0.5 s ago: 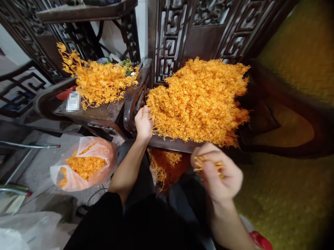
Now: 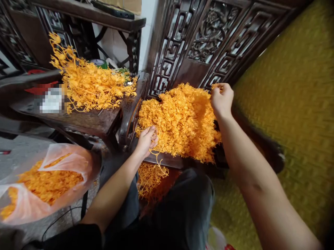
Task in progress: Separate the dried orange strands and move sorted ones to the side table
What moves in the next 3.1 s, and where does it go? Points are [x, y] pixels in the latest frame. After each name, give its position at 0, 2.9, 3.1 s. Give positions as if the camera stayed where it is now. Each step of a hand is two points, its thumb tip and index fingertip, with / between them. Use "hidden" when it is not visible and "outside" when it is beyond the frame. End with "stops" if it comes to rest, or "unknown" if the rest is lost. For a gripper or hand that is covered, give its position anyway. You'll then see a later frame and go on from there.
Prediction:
orange branching strand: [62, 54] [62, 42] [55, 34]
left hand: [159, 126]/[155, 132] [68, 48]/[62, 51] [57, 26]/[52, 33]
right hand: [216, 88]/[212, 87] [125, 116]/[126, 116] [86, 94]/[89, 83]

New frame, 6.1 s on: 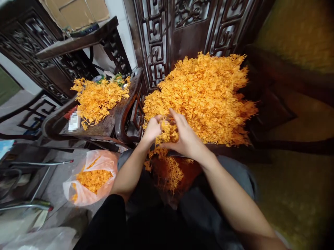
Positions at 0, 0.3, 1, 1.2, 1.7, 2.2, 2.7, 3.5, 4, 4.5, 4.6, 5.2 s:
orange branching strand: [166, 133] [180, 142] [181, 126] [187, 131] [183, 138] [183, 131] [162, 137] [169, 147] [165, 142] [164, 138] [164, 138] [158, 139]
left hand: [174, 120]/[170, 122] [179, 124]/[179, 119] [178, 124]/[175, 133] [179, 132]/[172, 142] [174, 129]/[169, 142] [175, 131]/[164, 141] [167, 129]/[161, 138] [183, 135]/[174, 141] [173, 123]/[174, 130] [167, 117]/[169, 118] [171, 121]/[171, 121] [166, 117]/[164, 121]
right hand: [163, 140]/[169, 109] [179, 110]/[178, 111] [201, 108]/[204, 84] [208, 100]/[204, 85] [187, 110]/[187, 113] [190, 105]/[201, 114] [238, 85]/[244, 101] [169, 122]/[179, 130] [196, 96]/[201, 110] [182, 110]/[188, 120] [182, 111]/[188, 121] [183, 117]/[185, 116]

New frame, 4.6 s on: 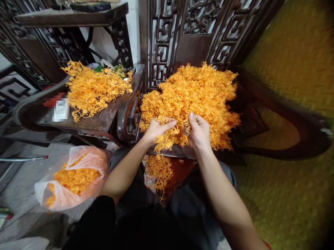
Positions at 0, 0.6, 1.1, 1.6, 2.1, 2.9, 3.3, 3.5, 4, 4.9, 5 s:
orange branching strand: [167, 138] [160, 139] [166, 134] [170, 136] [168, 139] [163, 137] [158, 139] [156, 142] [167, 149] [145, 153] [149, 150]
left hand: [176, 122]/[175, 122] [172, 118]/[167, 121] [174, 119]/[161, 124] [175, 115]/[168, 121] [184, 128]/[178, 129] [178, 124]/[170, 126] [175, 126]/[172, 125] [175, 128]/[172, 130] [184, 144]/[186, 130] [175, 137]/[176, 151] [175, 132]/[172, 145]
right hand: [189, 113]/[191, 124] [187, 119]/[188, 119] [202, 108]/[198, 120] [177, 120]/[171, 119] [184, 119]/[180, 123] [200, 74]/[201, 78] [176, 106]/[174, 104] [186, 121]/[184, 124] [174, 137]/[176, 137] [182, 123]/[183, 126] [190, 107]/[188, 110]

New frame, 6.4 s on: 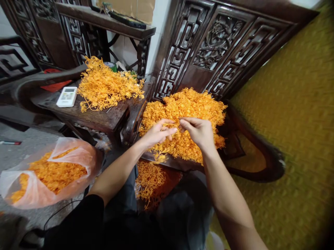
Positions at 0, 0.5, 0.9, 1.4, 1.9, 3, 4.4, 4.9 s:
orange branching strand: [164, 142] [161, 144] [159, 138] [166, 138] [165, 137] [170, 144] [164, 141] [176, 147]
left hand: [176, 130]/[176, 125] [175, 122]/[172, 128] [163, 115]/[160, 121] [168, 118]/[163, 125] [164, 115]/[160, 122] [172, 121]/[169, 128] [160, 116]/[161, 118] [168, 120]/[162, 113]
right hand: [178, 121]/[176, 119] [190, 121]/[183, 115] [219, 140]/[215, 141] [220, 117]/[214, 127] [195, 139]/[193, 146] [180, 136]/[176, 133] [206, 103]/[207, 101] [193, 134]/[189, 138]

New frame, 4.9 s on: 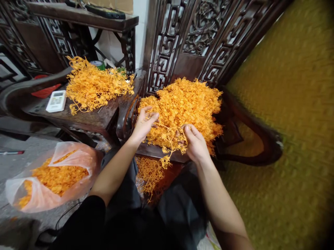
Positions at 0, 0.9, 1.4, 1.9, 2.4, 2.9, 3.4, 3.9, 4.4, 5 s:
orange branching strand: [170, 140] [175, 154] [162, 150] [164, 142] [159, 147] [164, 147] [150, 139] [143, 136] [159, 142] [161, 144]
left hand: [159, 114]/[153, 108] [180, 139]/[171, 146] [167, 136]/[160, 143] [169, 131]/[168, 137] [169, 134]/[162, 141] [167, 123]/[165, 130] [165, 117]/[163, 127] [163, 114]/[161, 126] [172, 124]/[167, 132] [171, 123]/[168, 131]
right hand: [185, 126]/[182, 129] [181, 129]/[178, 129] [220, 117]/[216, 121] [191, 123]/[175, 132] [223, 116]/[214, 126] [193, 124]/[184, 133] [171, 124]/[169, 124] [187, 125]/[185, 132] [197, 123]/[184, 125] [174, 130]/[173, 135]

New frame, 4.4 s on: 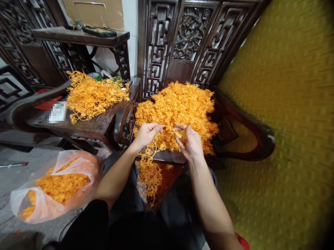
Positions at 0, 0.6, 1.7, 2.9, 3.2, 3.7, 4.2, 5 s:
orange branching strand: [154, 144] [157, 146] [165, 140] [163, 144] [166, 144] [156, 138] [152, 148] [146, 141]
left hand: [164, 126]/[161, 134] [164, 125]/[162, 133] [163, 129]/[163, 127] [168, 135]/[157, 132] [172, 144]/[167, 141] [170, 135]/[166, 136] [167, 134]/[163, 136] [158, 124]/[152, 127]
right hand: [187, 124]/[177, 126] [167, 131]/[167, 137] [187, 125]/[185, 124] unknown

